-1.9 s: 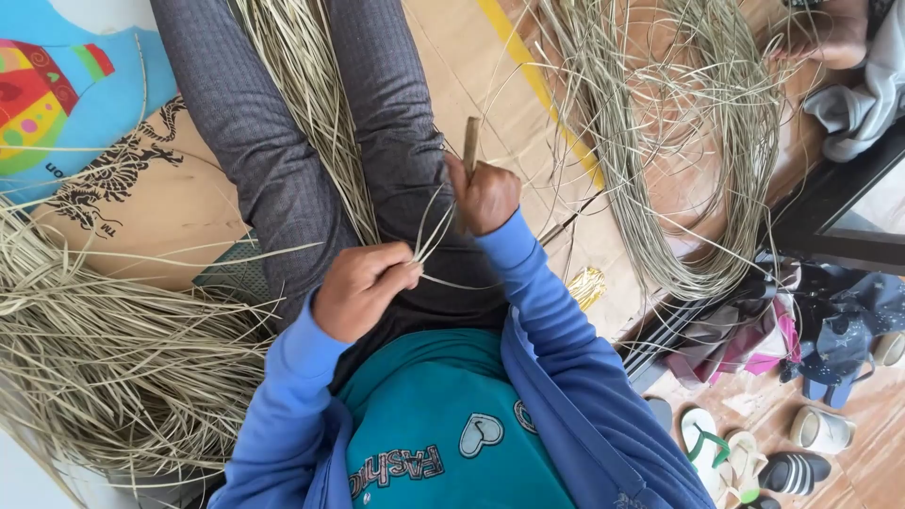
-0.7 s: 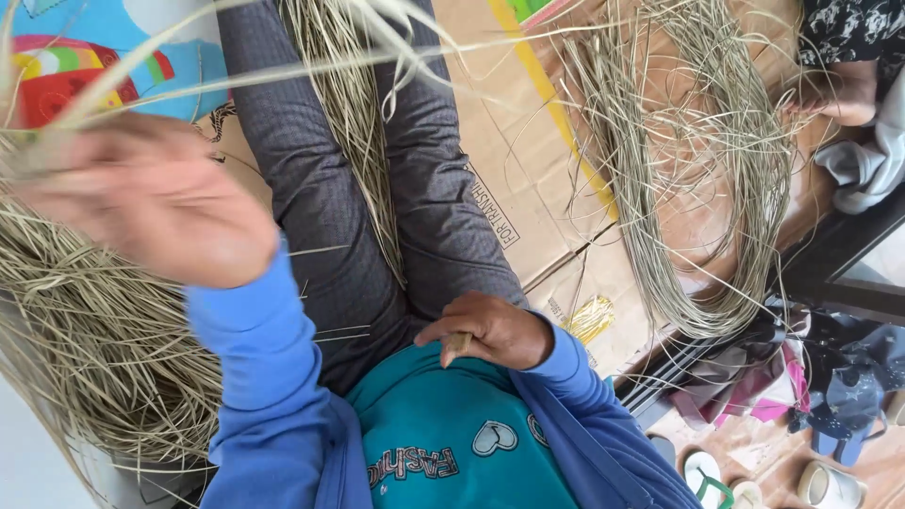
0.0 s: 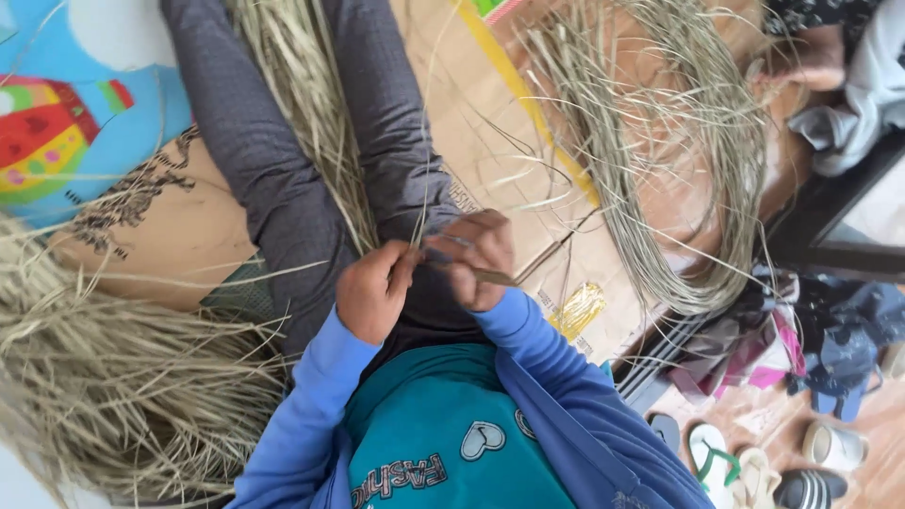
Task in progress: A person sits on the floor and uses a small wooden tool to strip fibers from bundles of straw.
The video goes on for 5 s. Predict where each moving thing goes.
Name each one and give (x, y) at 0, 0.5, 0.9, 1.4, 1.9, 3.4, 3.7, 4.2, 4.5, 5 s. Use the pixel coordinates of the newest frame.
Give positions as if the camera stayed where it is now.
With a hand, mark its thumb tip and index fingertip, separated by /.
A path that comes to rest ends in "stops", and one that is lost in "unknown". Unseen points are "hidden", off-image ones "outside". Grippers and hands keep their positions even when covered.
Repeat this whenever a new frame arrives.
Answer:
flat wooden stripping tool: (484, 274) (576, 210) (794, 382) (533, 254) (455, 223) (446, 233) (439, 215) (483, 171) (464, 198) (405, 232)
small bunch of straw strands: (420, 238) (336, 223) (419, 217) (432, 218) (423, 230) (437, 264) (432, 251) (433, 261) (427, 268) (399, 259)
left hand: (409, 248)/(416, 257) (50, 313)/(32, 345) (67, 252)/(41, 247) (425, 238)/(431, 253) (432, 247)/(428, 260) (430, 264)/(421, 287) (429, 260)/(425, 288) (411, 287)/(401, 318) (411, 287)/(401, 316) (416, 270)/(403, 298)
right hand: (450, 263)/(424, 239) (561, 197)/(548, 204) (766, 312)/(795, 316) (524, 246)/(478, 243) (428, 222)/(442, 250) (422, 234)/(445, 254) (417, 216)/(448, 238) (468, 157)/(486, 186) (454, 187)/(440, 216) (383, 241)/(423, 258)

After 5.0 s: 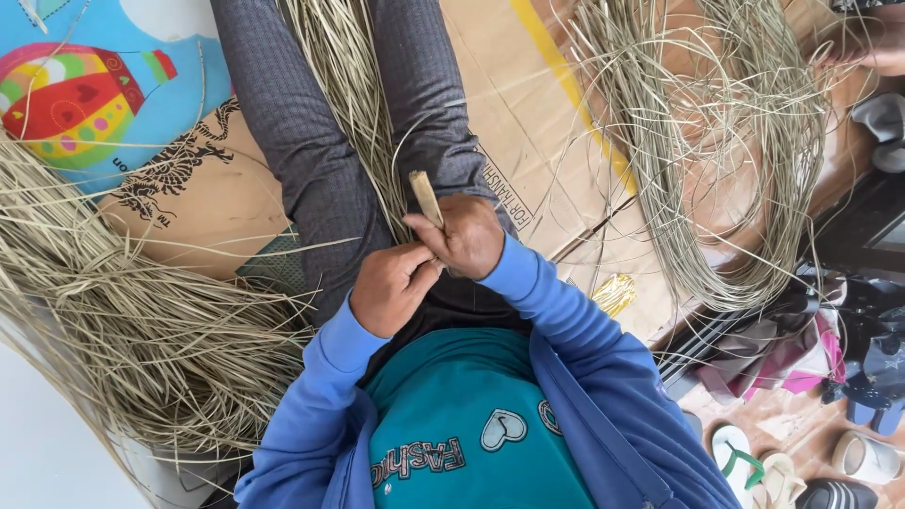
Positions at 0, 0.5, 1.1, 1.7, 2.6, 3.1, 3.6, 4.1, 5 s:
flat wooden stripping tool: (430, 212) (538, 135) (428, 218) (545, 120) (435, 221) (400, 222) (420, 235) (479, 243) (432, 247)
small bunch of straw strands: (421, 240) (454, 248) (441, 264) (440, 280) (419, 149) (410, 209) (426, 226) (399, 204) (392, 218)
left hand: (438, 253)/(423, 281) (421, 267)/(410, 301) (431, 258)/(421, 290) (368, 307)/(372, 347) (398, 189)/(403, 198) (394, 240)/(389, 246) (391, 237)/(396, 241) (367, 240)/(372, 249) (374, 251)/(371, 248)
right hand: (406, 220)/(446, 240) (519, 117)/(521, 152) (413, 224)/(432, 256) (530, 100)/(530, 147) (447, 231)/(435, 242) (408, 225)/(408, 257) (430, 231)/(441, 262) (485, 225)/(480, 251) (439, 259)/(446, 276)

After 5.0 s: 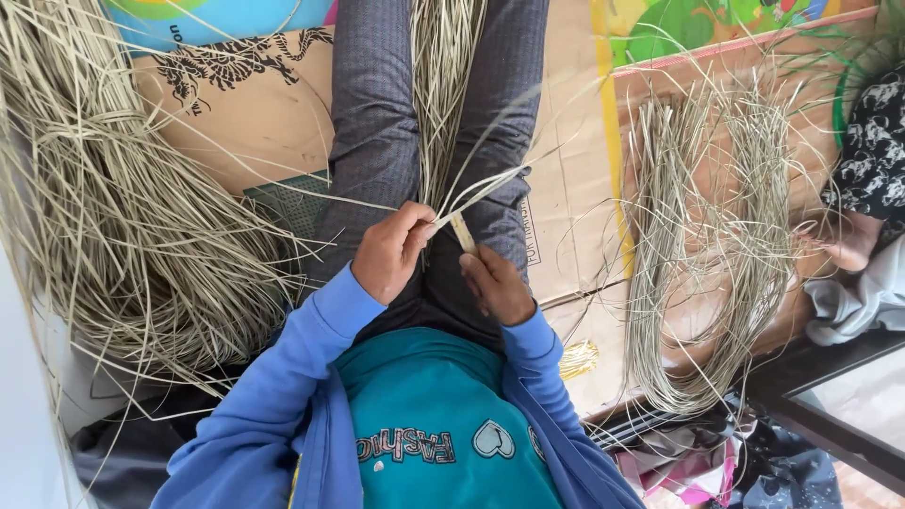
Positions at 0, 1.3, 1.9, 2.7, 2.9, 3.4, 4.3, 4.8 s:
flat wooden stripping tool: (467, 243) (515, 242) (469, 245) (467, 228) (469, 229) (528, 249) (478, 239) (569, 235)
small bunch of straw strands: (467, 201) (464, 211) (460, 195) (479, 231) (479, 229) (469, 200) (468, 232) (469, 212)
left hand: (436, 224)/(433, 220) (406, 215)/(407, 218) (417, 218)/(418, 213) (449, 241)/(452, 237) (451, 244)/(453, 240) (430, 223)/(427, 217) (440, 234)/(443, 234) (386, 210)/(389, 208)
right hand: (470, 256)/(467, 274) (523, 238)/(520, 267) (469, 261)/(461, 275) (472, 241)/(461, 262) (476, 239)/(463, 263) (518, 265)/(534, 277) (488, 240)/(486, 274) (577, 242)/(569, 270)

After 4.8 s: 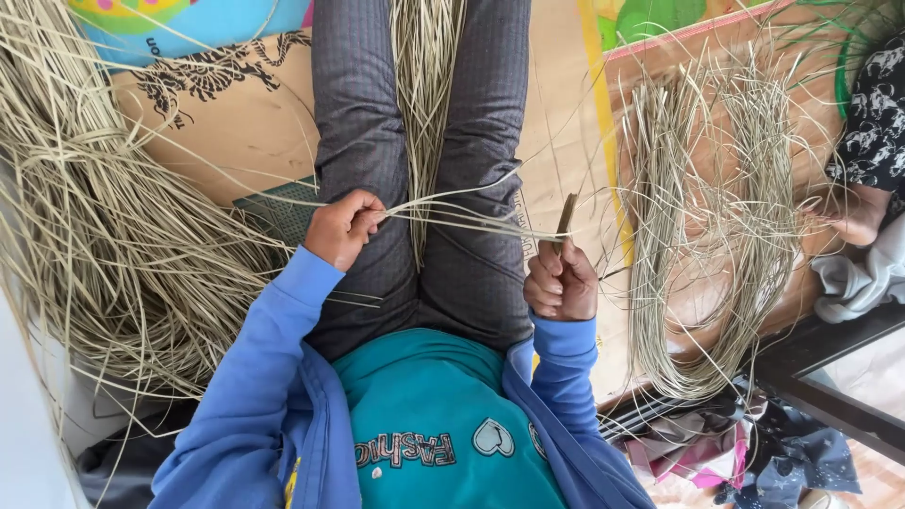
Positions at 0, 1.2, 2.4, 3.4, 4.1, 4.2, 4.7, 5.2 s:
flat wooden stripping tool: (561, 233) (443, 231) (494, 292) (509, 193) (468, 209) (483, 212) (509, 244) (572, 199)
small bunch of straw strands: (460, 213) (462, 227) (454, 203) (419, 241) (440, 236) (441, 234) (452, 227) (446, 236)
left hand: (376, 215)/(380, 213) (433, 248)/(435, 240) (394, 220)/(396, 220) (307, 292)/(305, 264) (443, 240)/(433, 223) (439, 235)/(427, 234) (428, 241)/(424, 242) (421, 251)/(414, 251)
right hand: (569, 240)/(563, 269) (452, 244)/(448, 271) (475, 291)/(442, 306) (499, 181)/(505, 191) (445, 200)/(467, 233) (466, 202)/(456, 223) (502, 229)/(471, 254) (523, 179)/(512, 192)

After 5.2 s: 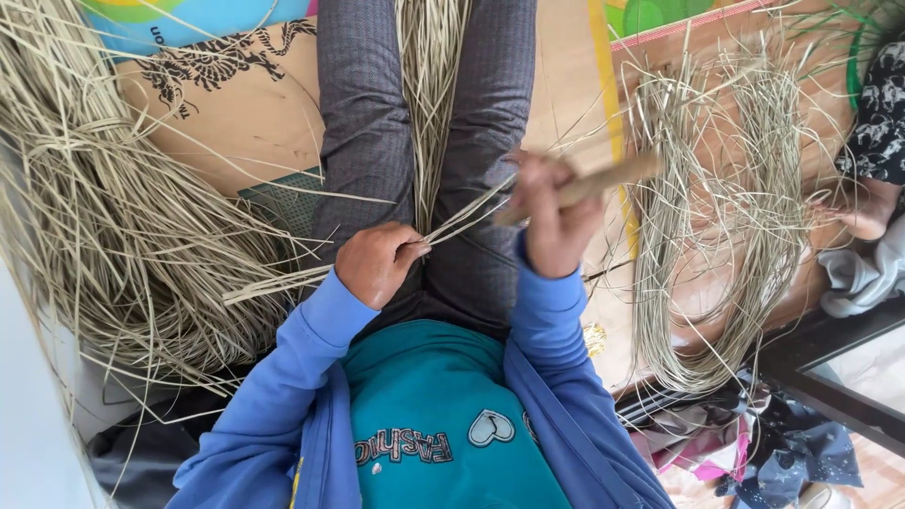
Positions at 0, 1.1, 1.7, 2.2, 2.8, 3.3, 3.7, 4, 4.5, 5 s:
flat wooden stripping tool: (577, 189) (549, 167) (666, 195) (508, 228) (458, 189) (462, 173) (477, 157) (536, 138) (585, 186) (452, 193)
small bunch of straw strands: (450, 229) (481, 213) (471, 207) (466, 233) (439, 220) (443, 211) (450, 222) (460, 217) (463, 221) (437, 238)
left hand: (425, 244)/(419, 245) (457, 254)/(435, 270) (438, 241)/(426, 241) (448, 245)/(450, 249) (438, 235)/(428, 239) (441, 226)/(434, 231) (436, 239)/(429, 240) (420, 255)/(407, 273) (429, 234)/(423, 253) (433, 244)/(424, 253)
right hand: (526, 170)/(515, 183) (537, 154)/(547, 189) (668, 177)/(634, 166) (495, 210)/(463, 232) (436, 191)/(461, 218) (443, 179)/(463, 210) (456, 155)/(476, 189) (527, 124)/(534, 161) (579, 163)/(536, 177) (425, 190)/(454, 219)

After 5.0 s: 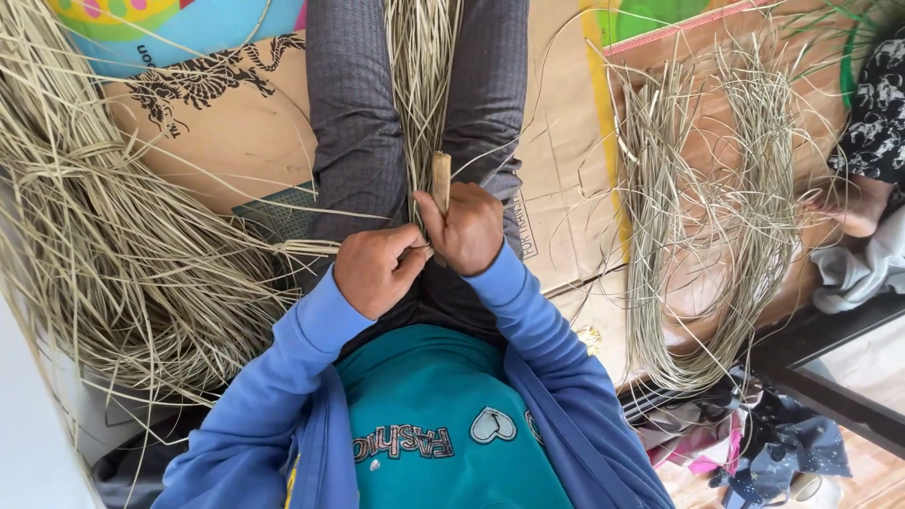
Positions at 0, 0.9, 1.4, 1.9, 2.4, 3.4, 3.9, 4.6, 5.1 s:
flat wooden stripping tool: (441, 198) (596, 146) (445, 221) (512, 149) (613, 151) (627, 149) (463, 218) (420, 238) (484, 238)
small bunch of straw strands: (427, 243) (445, 243) (426, 257) (443, 251) (446, 239) (424, 215) (413, 216) (428, 230) (417, 225)
left hand: (423, 249)/(415, 258) (383, 281)/(363, 308) (426, 258)/(404, 281) (399, 283)/(383, 319) (398, 268)/(379, 292) (340, 259)/(330, 295) (385, 232)/(375, 256) (413, 239)/(397, 265) (370, 225)/(355, 244)
right hand: (414, 196)/(444, 224) (588, 126)/(594, 152) (417, 214)/(428, 252) (494, 133)/(508, 164) (616, 130)/(575, 139) (620, 127)/(631, 138) (459, 230)/(477, 222) (427, 240)/(429, 266) (500, 224)/(491, 265)

